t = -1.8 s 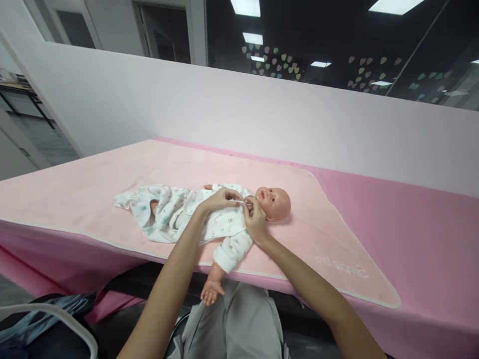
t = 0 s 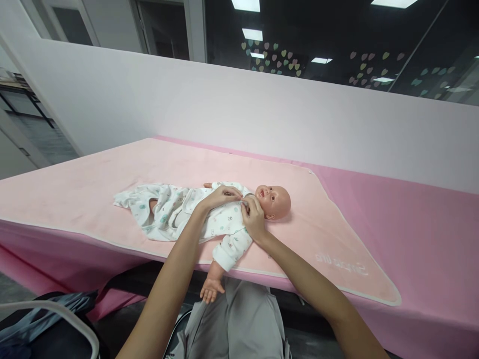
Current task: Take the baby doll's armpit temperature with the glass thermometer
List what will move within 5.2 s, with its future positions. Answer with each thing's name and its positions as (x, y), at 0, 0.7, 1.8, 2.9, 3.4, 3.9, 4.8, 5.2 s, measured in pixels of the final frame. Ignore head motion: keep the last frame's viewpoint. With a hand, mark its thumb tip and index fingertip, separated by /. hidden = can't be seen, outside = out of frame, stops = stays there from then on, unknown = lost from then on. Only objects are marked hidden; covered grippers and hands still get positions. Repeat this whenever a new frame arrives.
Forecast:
left hand: (242, 199)/(243, 200) (240, 201)/(239, 204) (235, 199)/(236, 197) (220, 211)/(223, 208) stops
right hand: (245, 204)/(239, 201) (243, 207)/(237, 203) (247, 205)/(238, 200) (226, 206)/(223, 207) (227, 209)/(221, 205) stops

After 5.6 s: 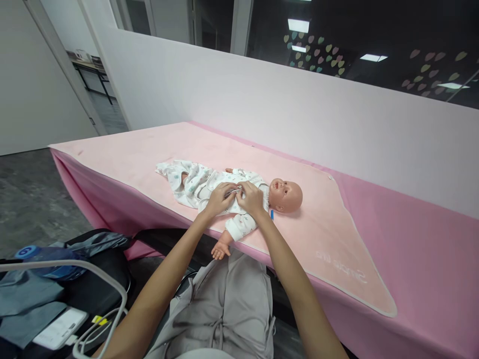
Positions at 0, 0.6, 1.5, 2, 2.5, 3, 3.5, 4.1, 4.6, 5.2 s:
left hand: (237, 192)/(239, 190) (236, 192)/(239, 191) (234, 191)/(238, 188) (233, 191)/(237, 190) (221, 193)/(222, 188) (222, 194)/(224, 189) stops
right hand: (242, 192)/(236, 187) (241, 192)/(237, 187) (240, 193)/(236, 184) (240, 191)/(235, 184) (238, 189)/(233, 182) (229, 190)/(231, 191) (230, 190)/(231, 191) (232, 190)/(229, 187) (235, 189)/(230, 181) (225, 194)/(230, 192)

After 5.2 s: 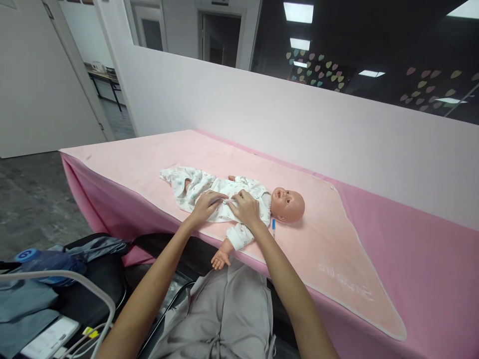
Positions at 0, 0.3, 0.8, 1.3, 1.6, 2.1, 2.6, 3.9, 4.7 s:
glass thermometer with blue end: (274, 230) (274, 230) (274, 230) (274, 230) (274, 230) (274, 230) (274, 230) (300, 249) (322, 238)
left hand: (223, 199)/(229, 199) (223, 200)/(229, 200) (223, 200)/(228, 200) (223, 200)/(225, 203) (222, 200)/(221, 206) (224, 197)/(226, 198) (227, 201)/(228, 199) (221, 198)/(225, 196) (220, 198)/(225, 197)
right hand: (228, 201)/(232, 200) (229, 200)/(232, 202) (231, 199)/(234, 201) (232, 199)/(234, 202) (231, 198)/(235, 201) (232, 197)/(235, 200) (233, 197)/(235, 200) (305, 244)/(301, 246) (293, 222)/(288, 214)

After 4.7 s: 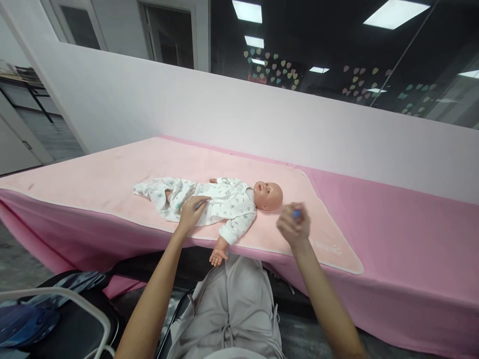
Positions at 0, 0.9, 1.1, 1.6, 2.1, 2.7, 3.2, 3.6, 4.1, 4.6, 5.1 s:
glass thermometer with blue end: (298, 213) (259, 217) (282, 188) (295, 189) (288, 188) (276, 198) (277, 194) (274, 199) (271, 204) (285, 184) (289, 183)
right hand: (275, 207)/(270, 201) (270, 199)/(266, 196) (265, 191)/(264, 189) (274, 188)/(273, 184) (267, 189)/(265, 189) (275, 190)/(277, 202) (273, 189)/(275, 196) unknown

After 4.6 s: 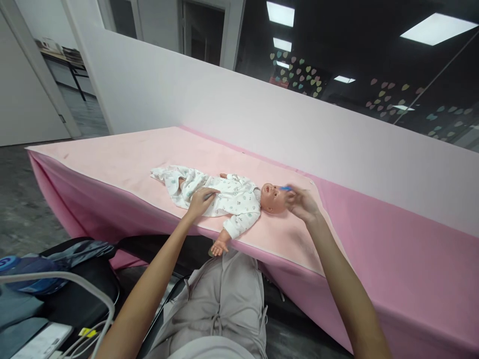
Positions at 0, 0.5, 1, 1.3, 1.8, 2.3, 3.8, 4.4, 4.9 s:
glass thermometer with blue end: (293, 189) (298, 189) (277, 201) (276, 198) (266, 216) (268, 227) (271, 218) stops
white patterned baby onesie: (210, 193) (210, 193) (210, 193) (210, 193) (210, 193) (210, 193) (218, 187) stops
left hand: (215, 193)/(219, 192) (215, 192)/(219, 192) (214, 192)/(219, 192) (215, 192)/(219, 192) (214, 193)/(219, 193) (213, 192)/(219, 193) (249, 188)/(253, 186) stops
right hand: (274, 195)/(275, 202) (280, 189)/(282, 199) (276, 190)/(278, 198) (269, 193)/(276, 200) (263, 214)/(267, 222) (265, 216)/(262, 210) (250, 193)/(245, 185) (250, 195)/(246, 185) (251, 192)/(249, 181)

